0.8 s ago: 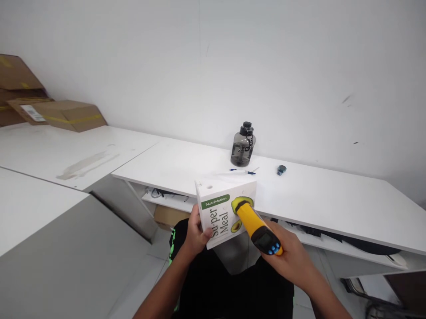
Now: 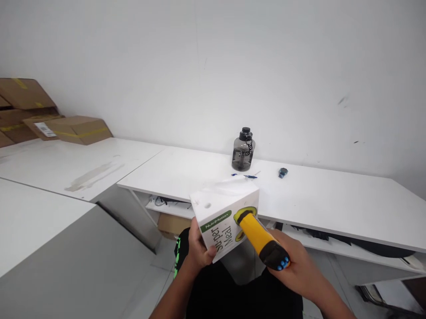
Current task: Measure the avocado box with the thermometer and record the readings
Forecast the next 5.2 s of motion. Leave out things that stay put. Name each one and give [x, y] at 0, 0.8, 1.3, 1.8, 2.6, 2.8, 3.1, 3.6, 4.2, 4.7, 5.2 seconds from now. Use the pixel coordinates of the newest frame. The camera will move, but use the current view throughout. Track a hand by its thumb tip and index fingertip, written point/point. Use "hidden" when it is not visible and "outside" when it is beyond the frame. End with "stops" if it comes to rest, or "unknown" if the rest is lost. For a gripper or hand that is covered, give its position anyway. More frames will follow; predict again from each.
white avocado Super Meal box: [224, 219] [208, 200] [205, 174] [208, 174] [208, 171] [206, 172] stops
yellow infrared thermometer: [264, 242] [268, 232] [254, 213] [240, 202] [222, 185] stops
blue pen: [244, 175] [244, 175] [244, 175] [244, 175] [244, 175] [240, 175] [253, 167] [262, 185] stops
left hand: [213, 247]/[207, 216] [208, 225]/[197, 211] [212, 191]/[197, 183] [212, 193]/[196, 184] [213, 190]/[196, 182] [214, 190]/[196, 183] [214, 195]/[193, 183] [248, 214]/[249, 207] stops
right hand: [267, 255]/[258, 240] [271, 253]/[261, 245] [251, 220]/[249, 211] [237, 210]/[241, 199] [227, 181]/[228, 182] [248, 176]/[248, 173] [253, 171]/[253, 173] [248, 184]/[250, 191] stops

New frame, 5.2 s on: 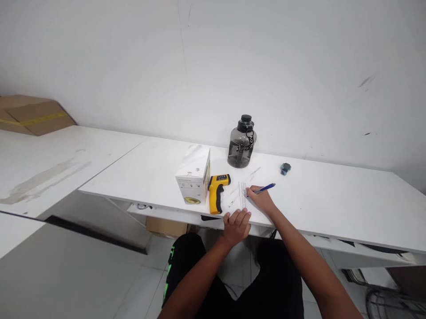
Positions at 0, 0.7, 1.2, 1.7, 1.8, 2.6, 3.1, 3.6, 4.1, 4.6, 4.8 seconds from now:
white avocado Super Meal box: [194, 174] [194, 174] [194, 174] [194, 174] [194, 174] [194, 174] [194, 174] [194, 174] [195, 173] [205, 202] [217, 224]
yellow infrared thermometer: [217, 191] [217, 191] [217, 191] [217, 191] [217, 191] [217, 191] [219, 184] [269, 241] [277, 274] [267, 254] [263, 258]
blue pen: [262, 189] [261, 189] [271, 189] [248, 190] [249, 189] [249, 179] stops
left hand: [247, 221]/[250, 214] [247, 221]/[251, 214] [246, 221]/[250, 214] [247, 222]/[250, 213] [247, 222]/[250, 213] [227, 210]/[213, 197] [231, 201]/[214, 185] [240, 253]/[261, 270] [209, 198]/[178, 185] [209, 229]/[187, 209] [214, 258]/[196, 226]
right hand: [248, 189]/[250, 197] [248, 188]/[252, 197] [255, 179]/[253, 185] [257, 185]/[254, 176] [258, 184]/[255, 177] [257, 183]/[256, 177] [285, 172]/[284, 167] [298, 293]/[263, 246] [277, 295]/[266, 268] [260, 275]/[261, 267] [267, 282]/[259, 270]

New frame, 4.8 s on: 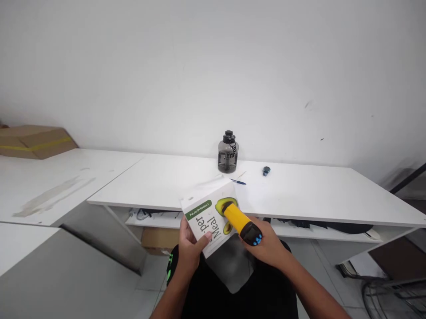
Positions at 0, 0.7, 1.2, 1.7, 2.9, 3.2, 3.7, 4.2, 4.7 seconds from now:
white avocado Super Meal box: [210, 215] [210, 221] [196, 199] [189, 181] [190, 183] [191, 183] [191, 183] [190, 182] [191, 180]
yellow infrared thermometer: [242, 224] [246, 235] [245, 219] [247, 214] [239, 211] [222, 194] [213, 189] stops
left hand: [208, 229]/[194, 213] [210, 242]/[192, 219] [202, 214]/[180, 203] [200, 197]/[174, 191] [200, 198]/[174, 191] [202, 200]/[175, 192] [200, 200]/[176, 194] [201, 198]/[177, 193] [202, 195]/[178, 190]
right hand: [245, 239]/[239, 231] [251, 247]/[245, 239] [241, 235]/[238, 219] [241, 225]/[241, 212] [233, 219]/[234, 206] [216, 199]/[223, 193] [205, 191]/[216, 187] [205, 187]/[212, 186] [241, 183]/[241, 183]

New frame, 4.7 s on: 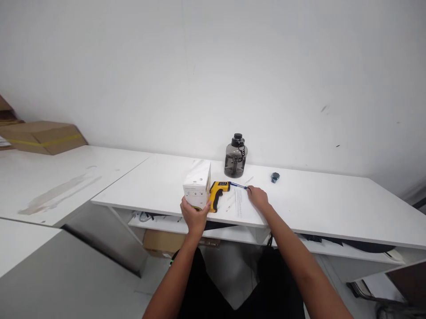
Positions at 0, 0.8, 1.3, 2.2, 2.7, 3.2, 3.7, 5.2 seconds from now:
blue pen: [240, 186] [261, 197] [254, 194] [254, 193] [254, 194] [254, 194] [260, 194] [243, 185]
left hand: [208, 200]/[184, 194] [238, 222]/[238, 213] stops
right hand: [249, 189]/[249, 189] [245, 191]/[246, 198] [242, 193]/[247, 201] [242, 194]/[246, 201] [243, 194]/[247, 201] [243, 194]/[248, 201] [246, 187]/[245, 194] [250, 188]/[249, 183]

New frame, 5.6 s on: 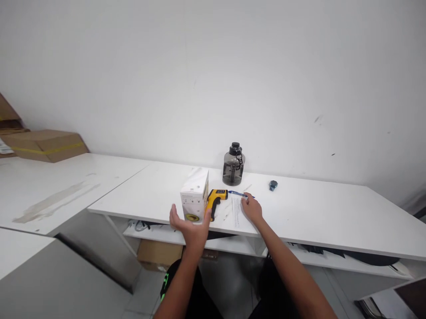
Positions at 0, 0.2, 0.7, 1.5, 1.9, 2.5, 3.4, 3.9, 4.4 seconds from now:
white avocado Super Meal box: [195, 194] [194, 191] [194, 191] [194, 198] [211, 241] [224, 255] [189, 187] stops
yellow infrared thermometer: [215, 200] [215, 200] [216, 197] [230, 208] [248, 254] [267, 299] [268, 245] [251, 243] [247, 249]
left hand: [208, 212]/[174, 208] [203, 205]/[183, 198] [203, 206]/[184, 199] [193, 209]/[183, 204] [201, 250]/[194, 228] [209, 282]/[201, 240] [197, 199]/[176, 192] [198, 202]/[176, 194] [198, 203]/[176, 195]
right hand: [244, 199]/[244, 194] [245, 199]/[243, 195] [209, 200]/[216, 199] [228, 219]/[228, 213] [248, 281]/[243, 267] outside/[257, 297] [274, 253]/[260, 248] [249, 256]/[244, 254] [247, 260]/[240, 250]

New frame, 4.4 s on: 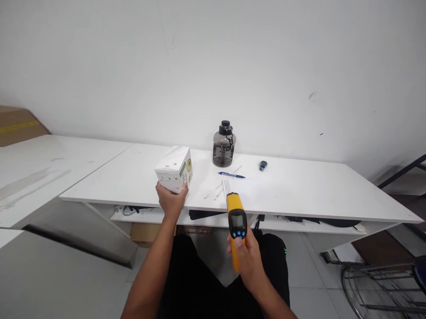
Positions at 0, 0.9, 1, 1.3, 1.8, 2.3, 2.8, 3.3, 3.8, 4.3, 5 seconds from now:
yellow infrared thermometer: [236, 224] [209, 209] [205, 194] [202, 181] [198, 183] stops
blue pen: [232, 175] [232, 175] [232, 175] [232, 175] [232, 175] [227, 176] [246, 185] [244, 187] [242, 183] stops
right hand: [236, 235]/[229, 226] [207, 214]/[213, 199] [202, 200]/[215, 184] [197, 187]/[203, 176] [188, 187]/[200, 177] [235, 176]/[236, 177] [237, 175]/[235, 172] [231, 185]/[230, 185] [231, 187]/[232, 194] stops

